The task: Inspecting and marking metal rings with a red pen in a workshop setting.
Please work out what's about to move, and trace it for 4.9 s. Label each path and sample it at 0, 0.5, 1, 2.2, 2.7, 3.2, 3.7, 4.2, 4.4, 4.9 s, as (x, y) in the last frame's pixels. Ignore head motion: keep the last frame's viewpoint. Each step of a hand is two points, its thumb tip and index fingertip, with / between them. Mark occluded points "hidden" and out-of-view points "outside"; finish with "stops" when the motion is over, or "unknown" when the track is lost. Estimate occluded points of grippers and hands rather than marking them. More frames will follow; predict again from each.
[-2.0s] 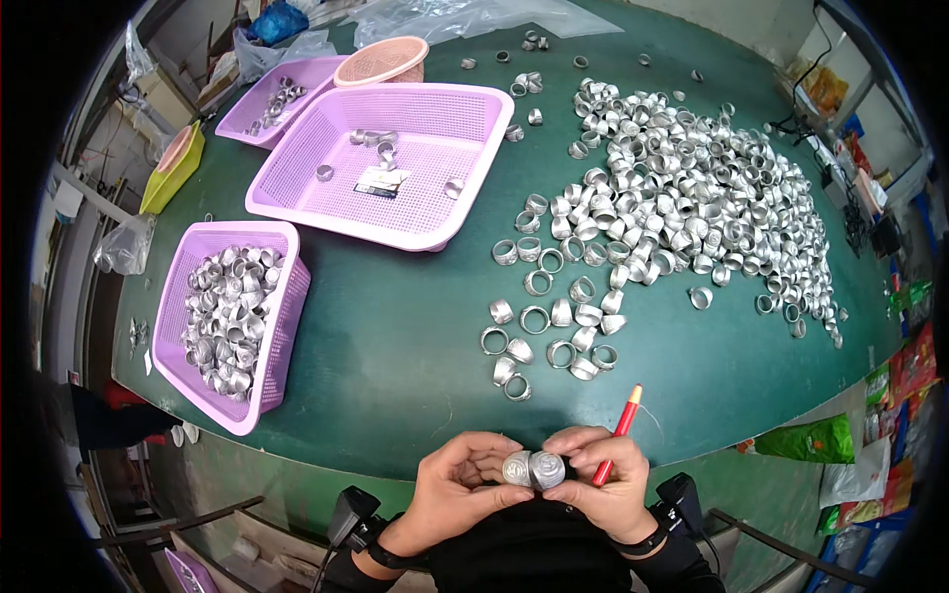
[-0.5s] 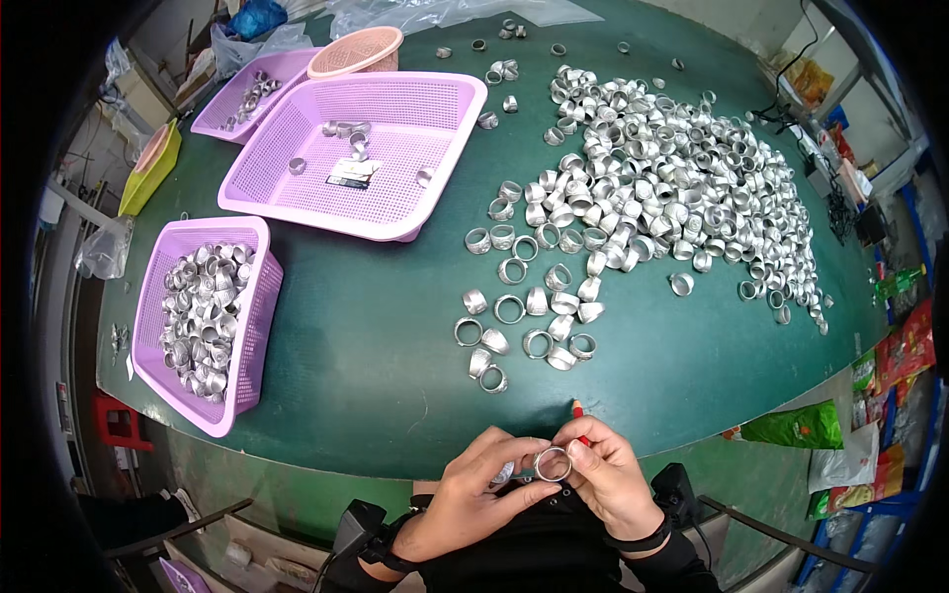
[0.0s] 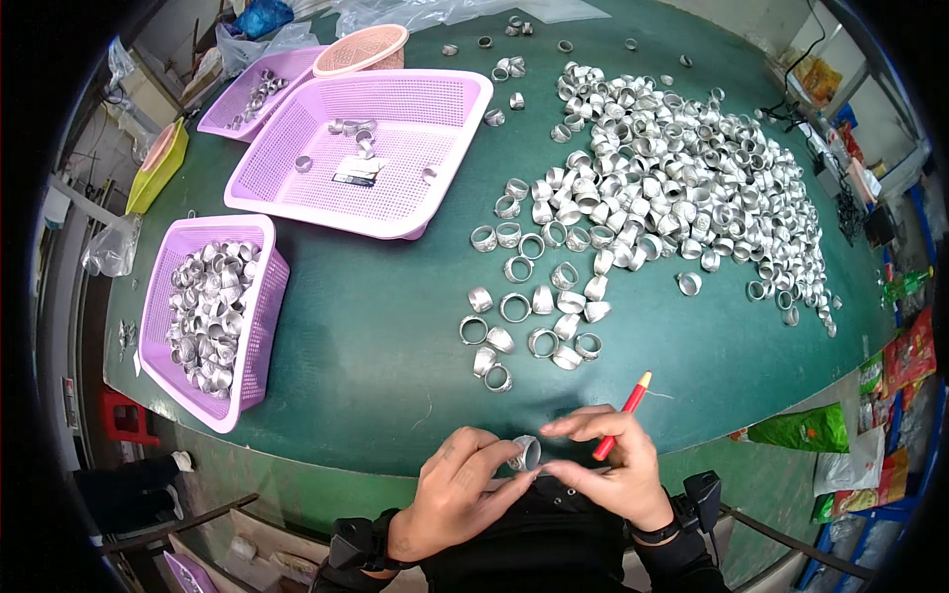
red marking pen: (623, 417) (547, 431) (534, 464) hidden (531, 397) (540, 399) (551, 399) (624, 390) (557, 427) (567, 422)
silver metal ring: (523, 454) (493, 439) (496, 440) (408, 432) (423, 420) (425, 401) (426, 407) (436, 384) (412, 319) (446, 302)
silver metal ring: (497, 378) (497, 378) (497, 378) hidden (508, 393) (516, 397) (512, 397) (504, 395) stops
left hand: (525, 474)/(517, 446) (488, 453)/(484, 427) (486, 455)/(485, 428) (421, 425)/(411, 394) (443, 426)/(431, 390) (436, 411)/(427, 382) (438, 415)/(426, 391) (424, 391)/(420, 361) (396, 318)/(408, 286) (452, 254)/(439, 229)
right hand: (550, 464)/(580, 430) (536, 435)/(532, 420) (506, 457)/(520, 452) (528, 391)/(513, 373) (519, 398)/(515, 369) (525, 401)/(526, 371) (529, 392)/(533, 370) (587, 385)/(587, 372) (530, 433)/(530, 414) (540, 419)/(538, 411)

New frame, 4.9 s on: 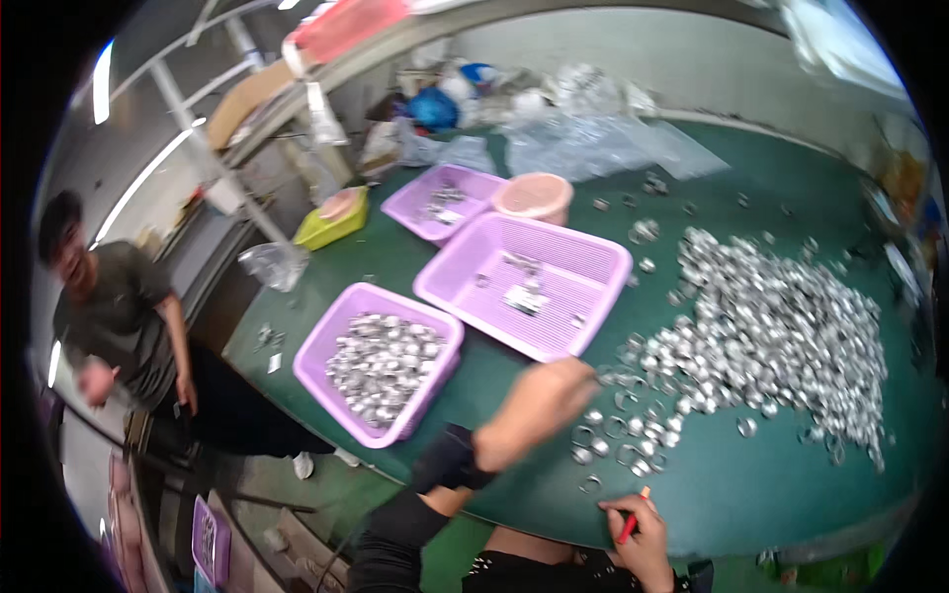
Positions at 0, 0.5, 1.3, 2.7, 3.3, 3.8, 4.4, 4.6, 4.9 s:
red marking pen: (632, 519) (618, 516) (591, 509) (706, 520) (699, 521) (634, 515) (642, 534) stops
silver metal ring: (575, 416) (592, 412) (541, 505) hidden hidden hidden hidden hidden hidden
silver metal ring: (590, 485) (590, 485) (590, 485) (590, 485) (590, 485) (615, 508) (600, 519) stops
silver metal ring: (583, 455) (583, 455) (583, 455) (583, 455) (583, 455) (574, 480) (582, 513) stops
left hand: (588, 384)/(583, 365) (600, 423)/(594, 397) (543, 516)/(533, 482) (450, 296)/(431, 316) (495, 410)/(501, 388) (574, 492)/(576, 477) (575, 528)/(575, 511) (578, 533)/(578, 500) (580, 535)/(584, 505)
right hand: (613, 513)/(614, 506) (630, 510)/(630, 502) (549, 513)/(566, 491) (685, 521)/(685, 515) (687, 504)/(681, 505) (609, 518)/(620, 499) (593, 538)/(618, 523) (596, 537)/(623, 523) (595, 541)/(625, 527)

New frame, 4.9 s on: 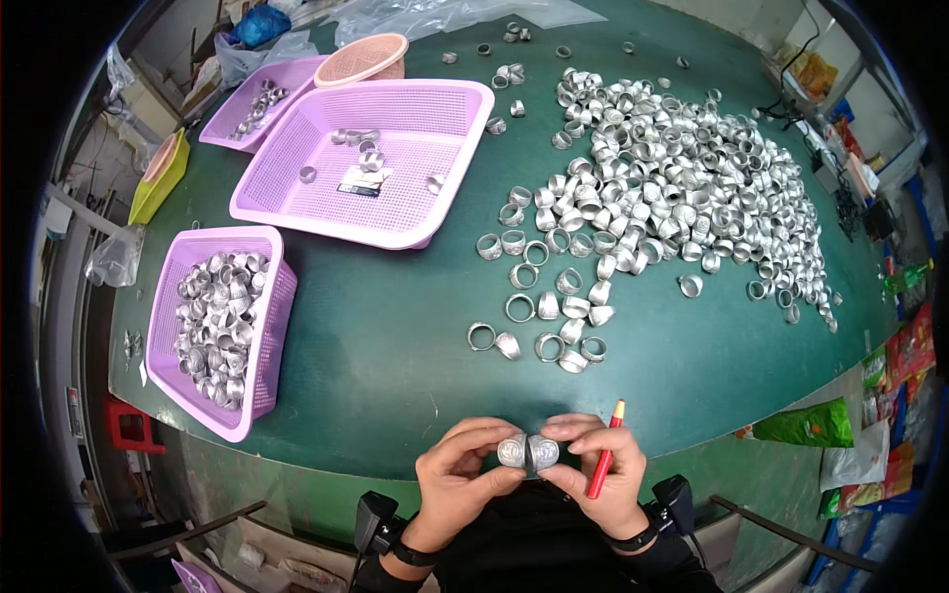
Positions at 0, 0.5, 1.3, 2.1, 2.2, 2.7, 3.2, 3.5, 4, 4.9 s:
red marking pen: (607, 451) (603, 443) (592, 442) (562, 449) (559, 454) (615, 436) (534, 370) (577, 447) (601, 433) (615, 446)
silver metal ring: (543, 451) (555, 456) (506, 438) (506, 441) (505, 440) (442, 452) hidden hidden hidden hidden
silver metal ring: (512, 451) (519, 459) hidden hidden hidden (404, 450) (336, 413) (395, 417) (482, 418) (492, 459)
silver metal ring: (507, 345) (507, 345) (507, 345) (507, 345) (507, 345) (507, 345) (513, 350) (540, 415) (552, 425) (564, 445)
silver metal ring: (480, 337) (480, 337) (480, 337) (480, 337) (480, 337) (480, 337) (480, 337) (480, 338) (515, 418) (521, 450)
left hand: (518, 471)/(508, 430) (497, 468)/(521, 433) (509, 454)/(505, 426) (507, 455)/(505, 425) (507, 454)/(504, 425) (438, 468)/(423, 432) (364, 389)/(351, 371) (492, 351)/(474, 322) (511, 435)/(503, 399) (518, 470)/(519, 429)
right hand: (542, 474)/(574, 446) (575, 463)/(579, 436) (569, 439)/(559, 422) (530, 444)/(545, 441) (528, 447)/(543, 447) (595, 417)/(576, 411) (525, 375)/(527, 350) (570, 448)/(560, 435) (547, 446)/(575, 424) (573, 467)/(589, 431)

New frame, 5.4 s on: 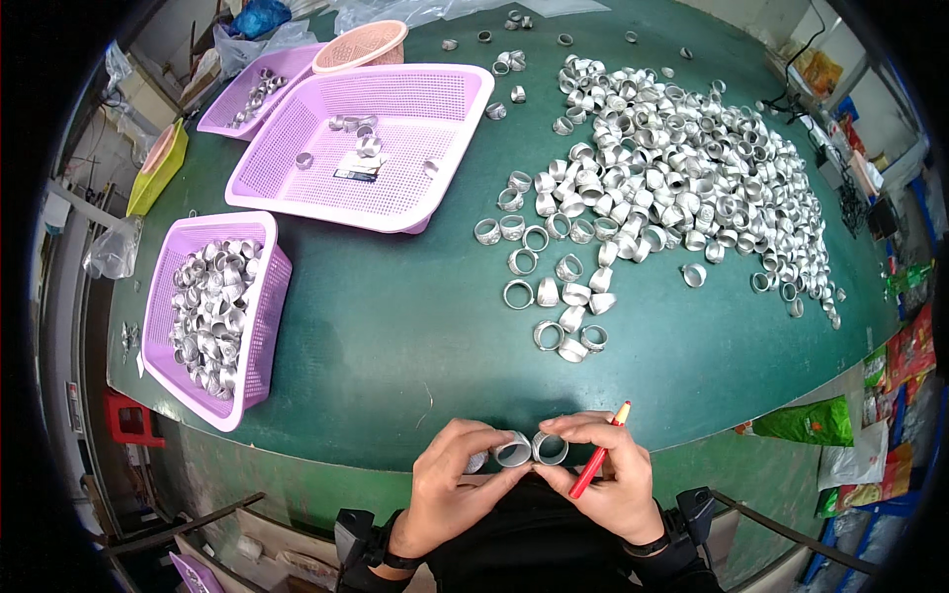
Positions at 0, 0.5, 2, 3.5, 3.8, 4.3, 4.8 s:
red marking pen: (599, 452) (617, 429) (571, 469) (638, 433) (616, 432) (605, 432) (554, 455)
silver metal ring: (474, 461) hidden (473, 456) (201, 428) (248, 435) hidden hidden
silver metal ring: (550, 446) (569, 437) (564, 407) (564, 407) (563, 429) (528, 454) (508, 429)
silver metal ring: (512, 449) (496, 437) (512, 458) (212, 392) hidden hidden hidden
left hand: (521, 463)/(507, 430) (470, 435)/(501, 412) (500, 469)/(498, 436) (233, 399)/(212, 386) (297, 409)/(269, 393) (532, 465)/(521, 430) (511, 447)/(498, 420)
right hand: (541, 469)/(570, 434) (596, 415)/(570, 414) (516, 482)/(541, 443) (590, 433)/(604, 404) (581, 430)/(578, 407) (596, 424)/(555, 420) (523, 451)/(534, 438)

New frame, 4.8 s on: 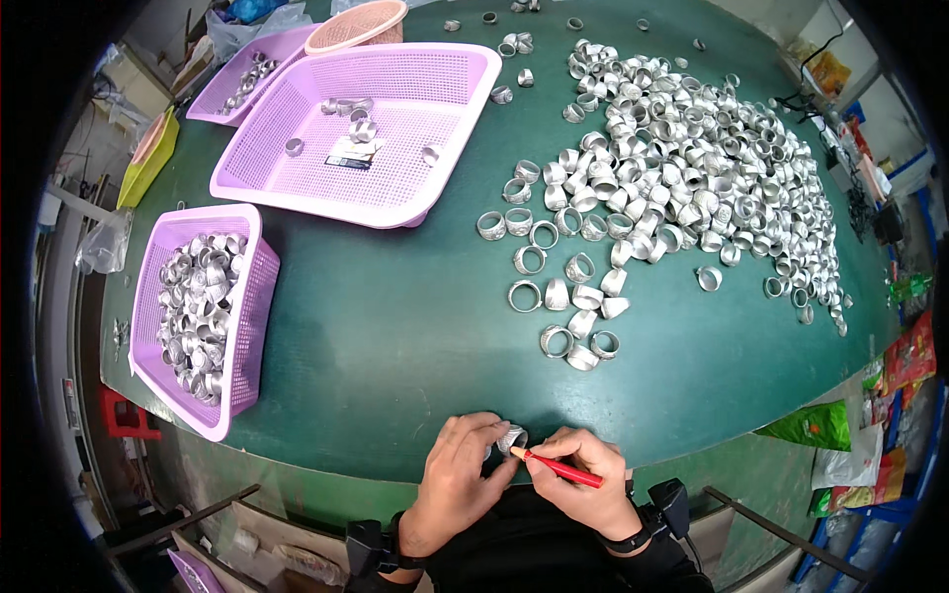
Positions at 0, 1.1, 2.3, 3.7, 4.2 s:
red marking pen: (560, 467) (613, 438) (630, 465) (631, 463) (612, 459)
silver metal ring: (512, 439) hidden (528, 463) (514, 492) (514, 491)
silver metal ring: (583, 359) (570, 416) (562, 472) (560, 491) (571, 484)
left hand: (514, 456)/(502, 429) (469, 435)/(481, 401) (518, 477)/(526, 431) (530, 506)/(511, 463) (562, 502)/(551, 455)
right hand: (528, 462)/(540, 449) (583, 434)/(590, 428) (555, 493)/(598, 458) (567, 498)/(585, 469) (594, 469)/(588, 461)

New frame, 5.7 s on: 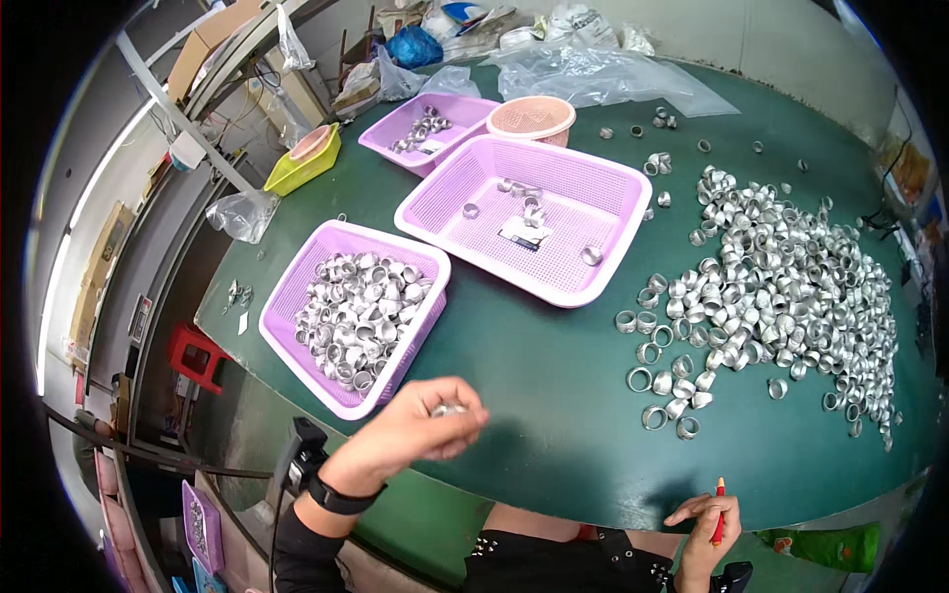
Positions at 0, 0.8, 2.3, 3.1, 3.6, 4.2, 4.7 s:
red marking pen: (719, 513) (754, 497) (746, 496) (734, 400) (765, 425) (732, 487) (691, 511)
silver metal ring: (687, 428) (687, 428) (687, 428) (687, 428) (686, 434) (651, 479) (616, 504)
silver metal ring: (701, 399) (701, 399) (701, 399) (701, 399) (725, 428) (690, 482) (634, 509)
left hand: (484, 412)/(481, 418) (597, 503)/(599, 494) (580, 438)/(582, 431) (532, 572)/(543, 561) (664, 448)/(665, 438) (633, 498)/(644, 466) (605, 519)/(613, 487)
right hand: (715, 505)/(702, 509) (748, 481)/(736, 494) (740, 478)/(729, 491) (718, 408)/(726, 405) (743, 430)/(754, 418) (684, 504)/(706, 476) (628, 527)/(654, 506)

